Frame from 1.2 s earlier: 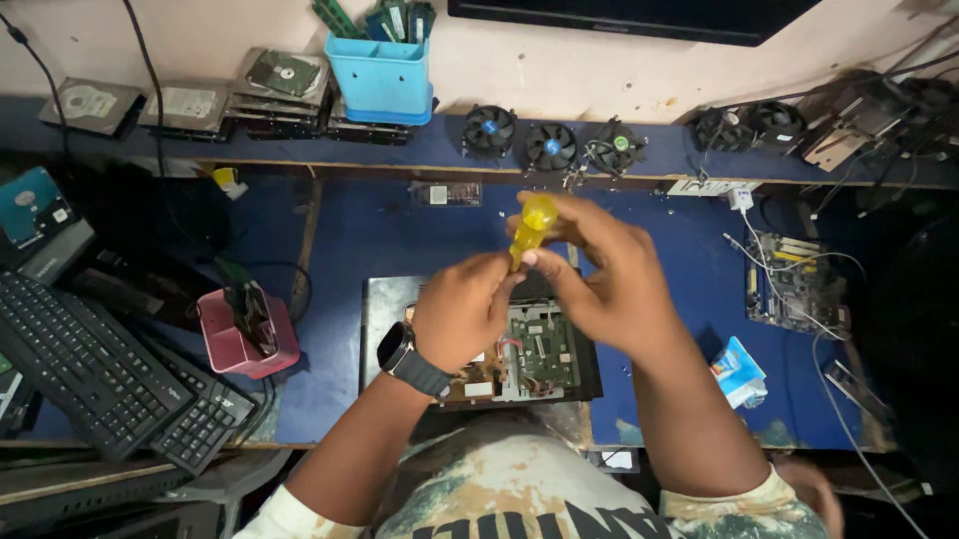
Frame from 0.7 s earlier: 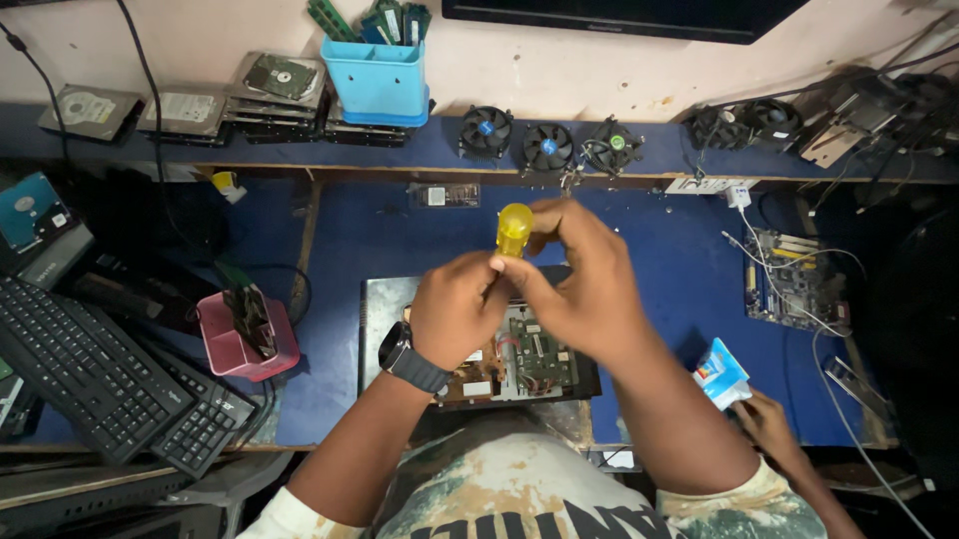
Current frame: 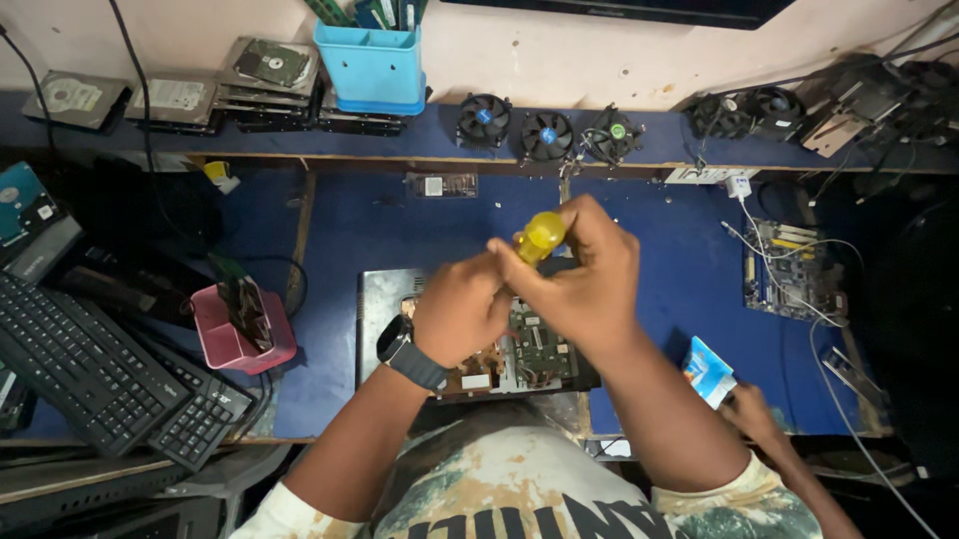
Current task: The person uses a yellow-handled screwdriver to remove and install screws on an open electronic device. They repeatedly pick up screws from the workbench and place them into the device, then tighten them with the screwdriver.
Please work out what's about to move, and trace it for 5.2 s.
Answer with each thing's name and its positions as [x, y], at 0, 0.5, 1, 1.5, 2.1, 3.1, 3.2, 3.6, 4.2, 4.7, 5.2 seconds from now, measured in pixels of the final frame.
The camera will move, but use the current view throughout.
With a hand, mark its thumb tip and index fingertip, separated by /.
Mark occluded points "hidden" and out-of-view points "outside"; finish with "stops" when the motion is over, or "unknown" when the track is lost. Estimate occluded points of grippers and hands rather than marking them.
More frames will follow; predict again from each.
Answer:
yellow-handled screwdriver: [533, 244] [520, 230] [303, 344] [318, 363] [303, 388] [290, 410] [288, 411] [290, 426] [275, 409] [415, 358] [536, 351]
left hand: [504, 287]/[511, 274] [496, 282]/[501, 267] [410, 309]/[413, 298] [390, 333]/[384, 328] [390, 351]/[384, 341] [376, 391]/[373, 375] [376, 392]/[373, 376] [392, 403]/[388, 389] [367, 396]/[367, 381] [482, 365]/[494, 350] [515, 378]/[501, 376]
right hand: [493, 244]/[539, 235] [480, 235]/[533, 228] [688, 258]/[701, 238] [615, 335]/[614, 327] [637, 292]/[641, 294] [562, 353]/[554, 347] [561, 354]/[553, 348] [554, 354]/[547, 346] [567, 356]/[555, 339] [567, 389]/[570, 323] [530, 380]/[527, 316]

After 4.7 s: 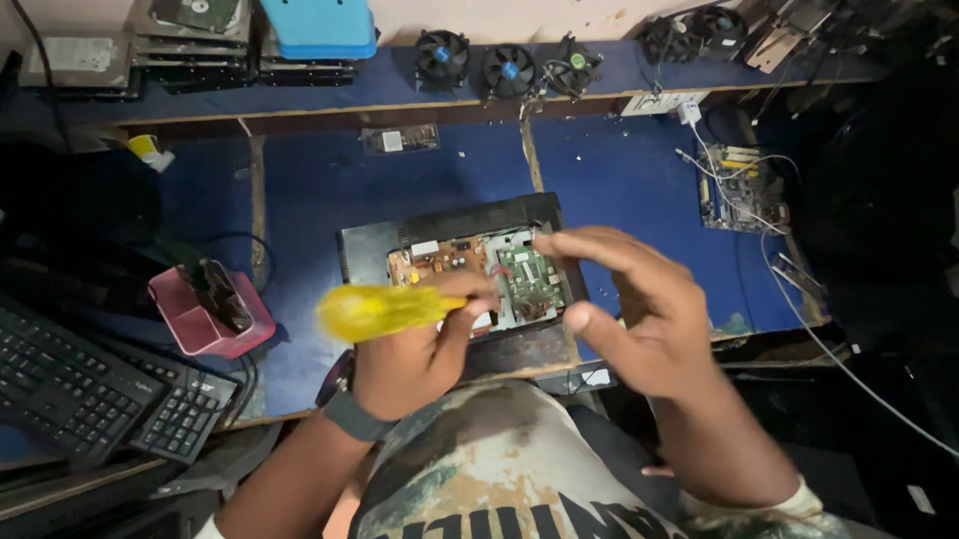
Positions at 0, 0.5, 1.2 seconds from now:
yellow-handled screwdriver: [405, 307] [532, 283] [554, 283]
left hand: [476, 304]/[487, 287] [509, 317]/[495, 316] [518, 317]/[501, 315]
right hand: [571, 313]/[568, 245] [533, 308]/[524, 240] [552, 302]/[544, 242]

